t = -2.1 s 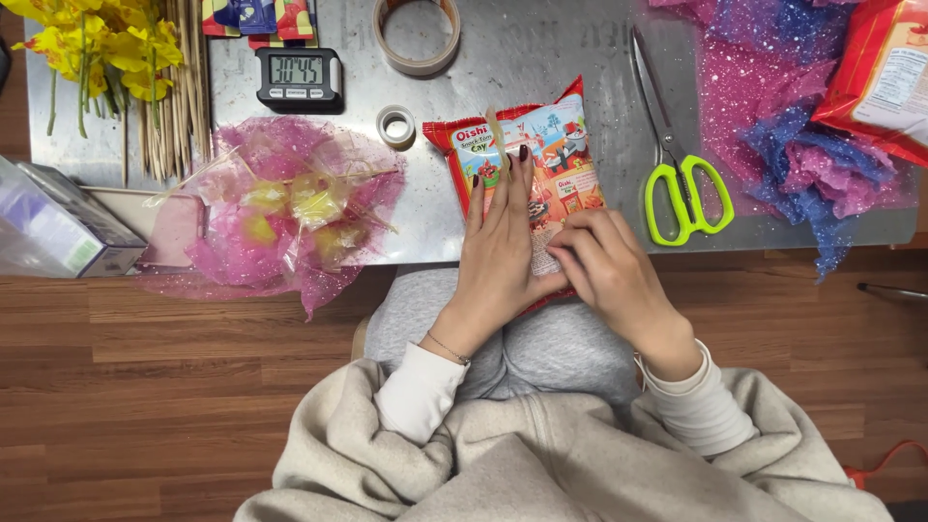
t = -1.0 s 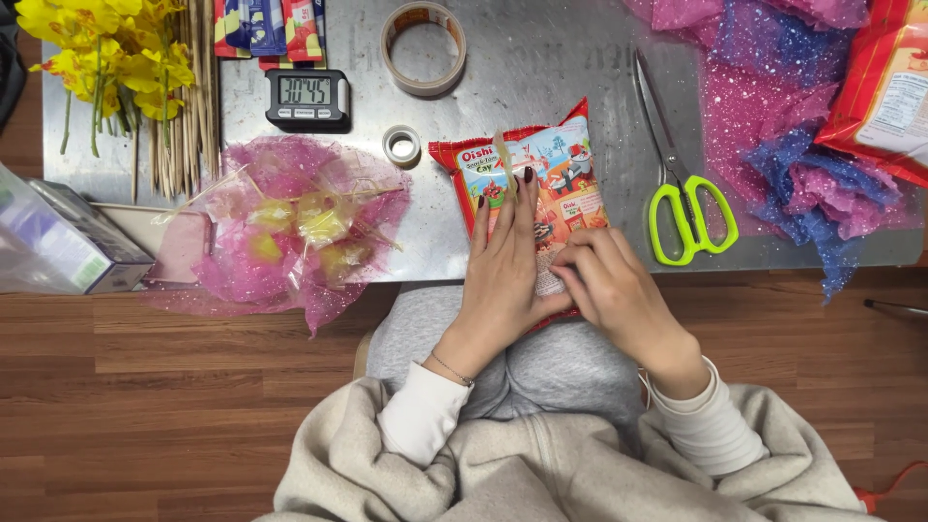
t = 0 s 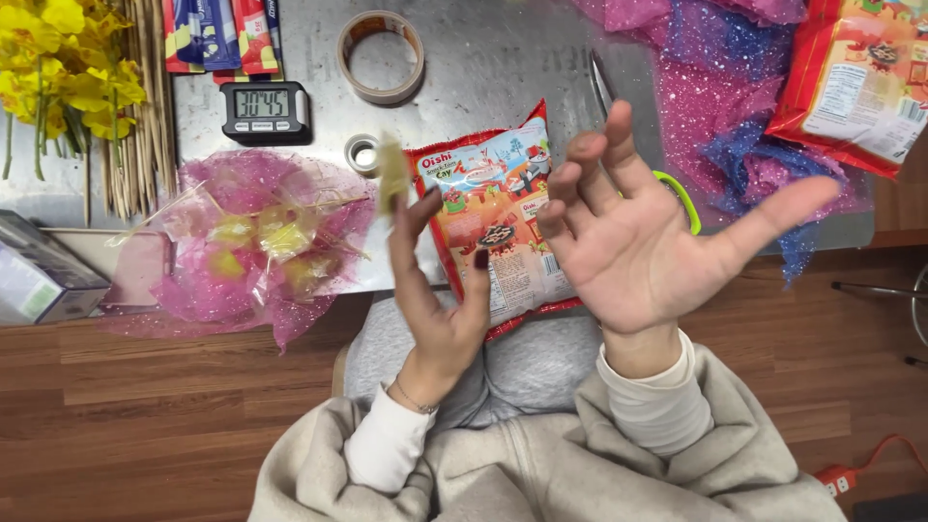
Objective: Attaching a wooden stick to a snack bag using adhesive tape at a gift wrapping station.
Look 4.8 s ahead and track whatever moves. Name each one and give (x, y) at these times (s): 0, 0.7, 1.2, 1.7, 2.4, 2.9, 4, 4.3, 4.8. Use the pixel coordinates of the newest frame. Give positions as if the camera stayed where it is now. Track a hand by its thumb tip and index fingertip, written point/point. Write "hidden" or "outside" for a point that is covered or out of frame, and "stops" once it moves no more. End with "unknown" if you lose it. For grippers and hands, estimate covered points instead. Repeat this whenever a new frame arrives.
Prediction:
yellowish translucent wad of tape: (390, 174) (552, 279) (609, 184) (598, 152) (587, 142) (585, 138) (518, 158) (496, 146) (494, 147)
left hand: (475, 257)/(404, 203) (657, 328)/(573, 307) (680, 299)/(629, 253) (678, 270)/(617, 183) (677, 258)/(616, 165) (676, 255)/(615, 161) (598, 278)/(513, 166) (597, 280)/(499, 176) (602, 283)/(506, 186)
right hand: (825, 194)/(618, 114) (792, 295)/(621, 146) (632, 234)/(568, 142) (653, 222)/(545, 134) (620, 200)/(532, 150) (768, 230)/(537, 126) (640, 280)/(652, 257) (631, 270)/(648, 268) (624, 269)/(638, 270)

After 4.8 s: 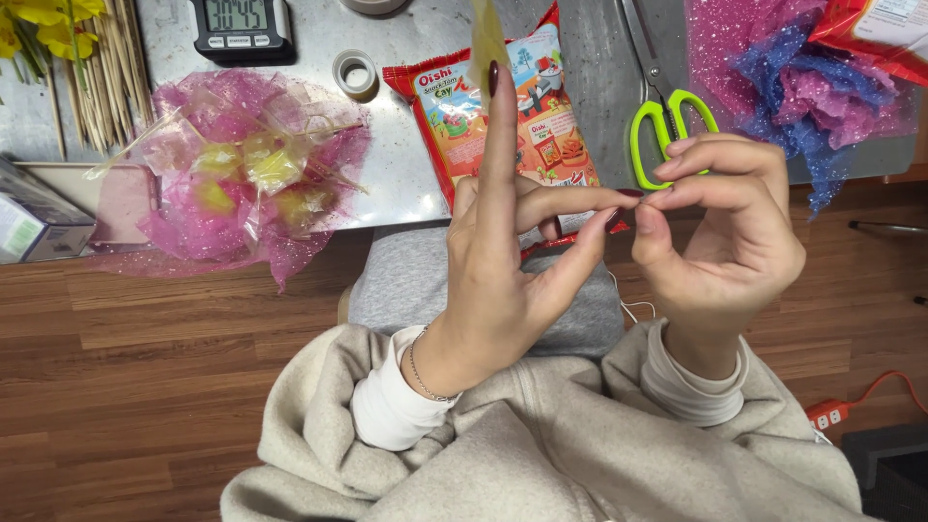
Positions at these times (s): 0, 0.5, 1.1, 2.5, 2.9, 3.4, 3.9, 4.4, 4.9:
yellowish translucent wad of tape: (487, 43) (492, 45) (580, 58) (630, 159) (621, 173) (612, 178) (472, 90) (463, 97) (467, 97)
left hand: (613, 213)/(502, 94) (617, 214)/(507, 97) (616, 218)/(569, 112) (573, 244)/(611, 201) (533, 207)/(607, 195) (511, 189)/(592, 190) (541, 222)/(494, 129) (541, 212)/(495, 126) (533, 208)/(494, 121)
right hand: (640, 197)/(655, 199) (640, 197)/(655, 199) (657, 201)/(672, 202) (635, 170)/(648, 172) (645, 174)/(669, 179) (646, 186)/(669, 170) (546, 200)/(554, 183) (527, 196)/(536, 188) (531, 191)/(540, 189)

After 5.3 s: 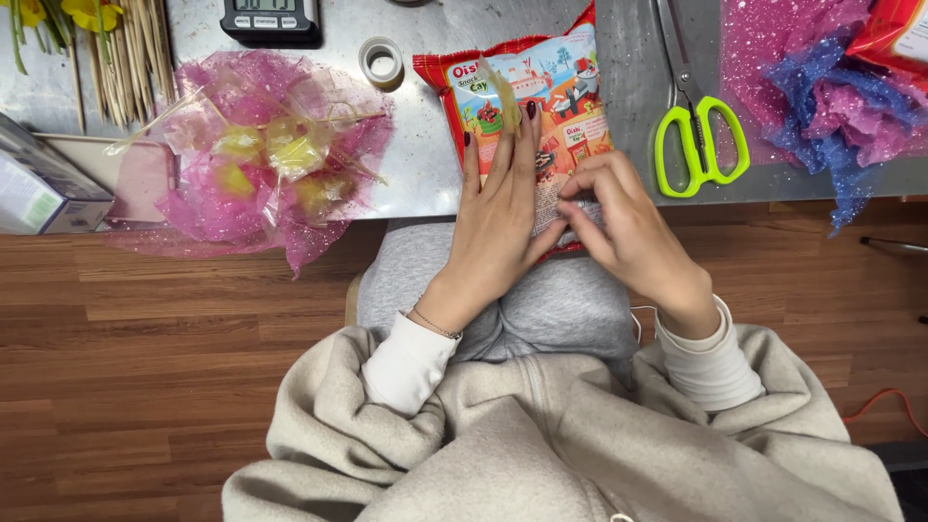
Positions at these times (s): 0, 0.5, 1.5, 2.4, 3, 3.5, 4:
right hand: (565, 208)/(567, 188) (559, 196)/(568, 194) (566, 199)/(573, 198) (566, 197)/(574, 196) (551, 192)/(561, 192) (574, 196)/(576, 192) (554, 189)/(564, 194)

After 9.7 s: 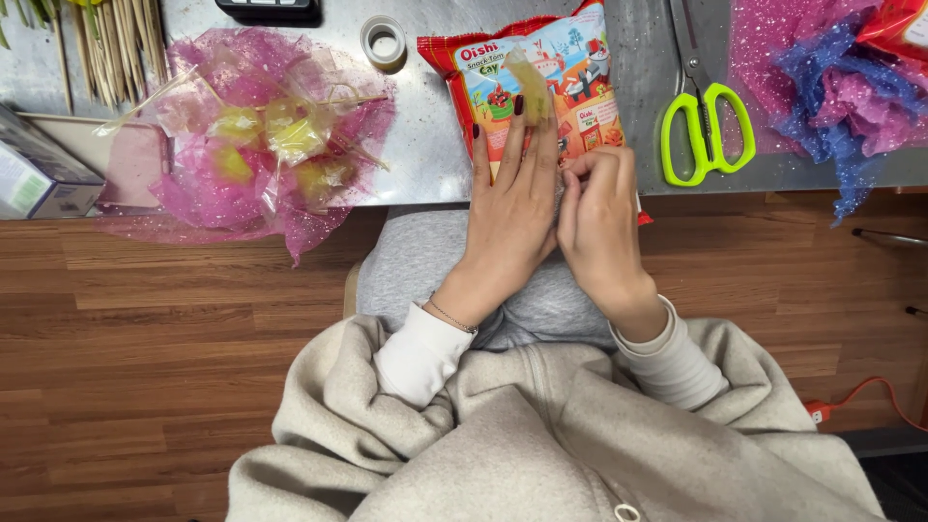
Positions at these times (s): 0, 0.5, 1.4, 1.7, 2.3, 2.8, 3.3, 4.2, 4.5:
left hand: (560, 210)/(549, 121) (564, 222)/(549, 121) (561, 223)/(547, 121) (556, 225)/(549, 123) (559, 226)/(548, 124) (561, 224)/(551, 123) (569, 219)/(544, 117) (575, 222)/(546, 117) (576, 223)/(546, 116)
right hand: (571, 171)/(577, 172) (564, 177)/(576, 172) (565, 175)/(576, 172) (571, 168)/(580, 170) (562, 177)/(572, 167) (575, 169)/(584, 168) (576, 182)/(565, 159) (589, 176)/(573, 169) (591, 178)/(580, 170)

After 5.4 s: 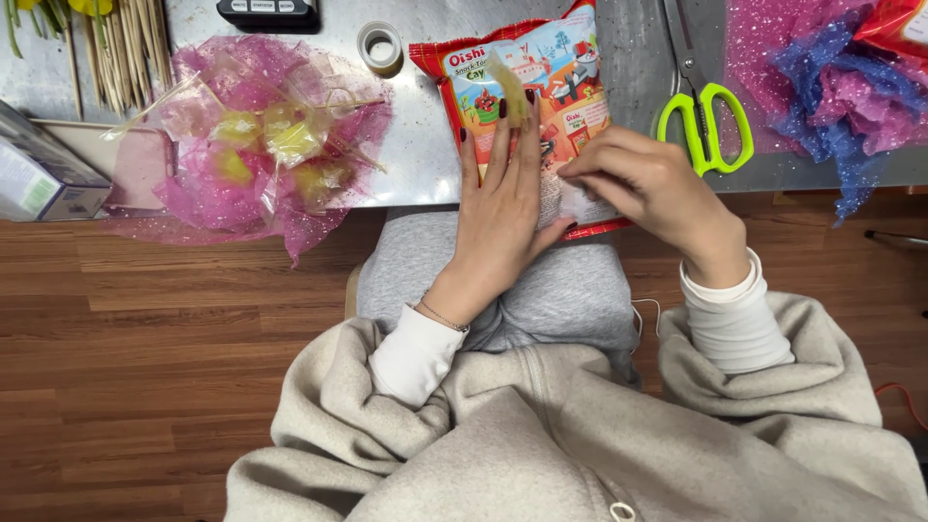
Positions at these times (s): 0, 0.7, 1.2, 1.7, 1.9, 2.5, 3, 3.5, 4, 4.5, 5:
yellowish translucent wad of tape: (509, 88) (509, 90) (506, 88) (510, 88) (510, 88) (505, 85) (559, 75) (569, 142) (546, 131) (522, 76) (502, 80)
left hand: (568, 222)/(532, 114) (572, 224)/(536, 120) (569, 221)/(533, 118) (572, 220)/(536, 119) (570, 222)/(536, 120) (567, 220)/(534, 117) (587, 208)/(548, 124) (522, 197)/(562, 150) (458, 169)/(519, 138) (571, 206)/(541, 121) (578, 199)/(535, 112)
right hand: (577, 177)/(565, 175) (595, 186)/(581, 182) (587, 191)/(577, 167) (591, 184)/(576, 175) (593, 187)/(579, 176) (604, 186)/(601, 181) (628, 174)/(630, 131) (567, 188)/(585, 136) (655, 178)/(638, 134) (566, 185)/(565, 166) (571, 176)/(573, 172)

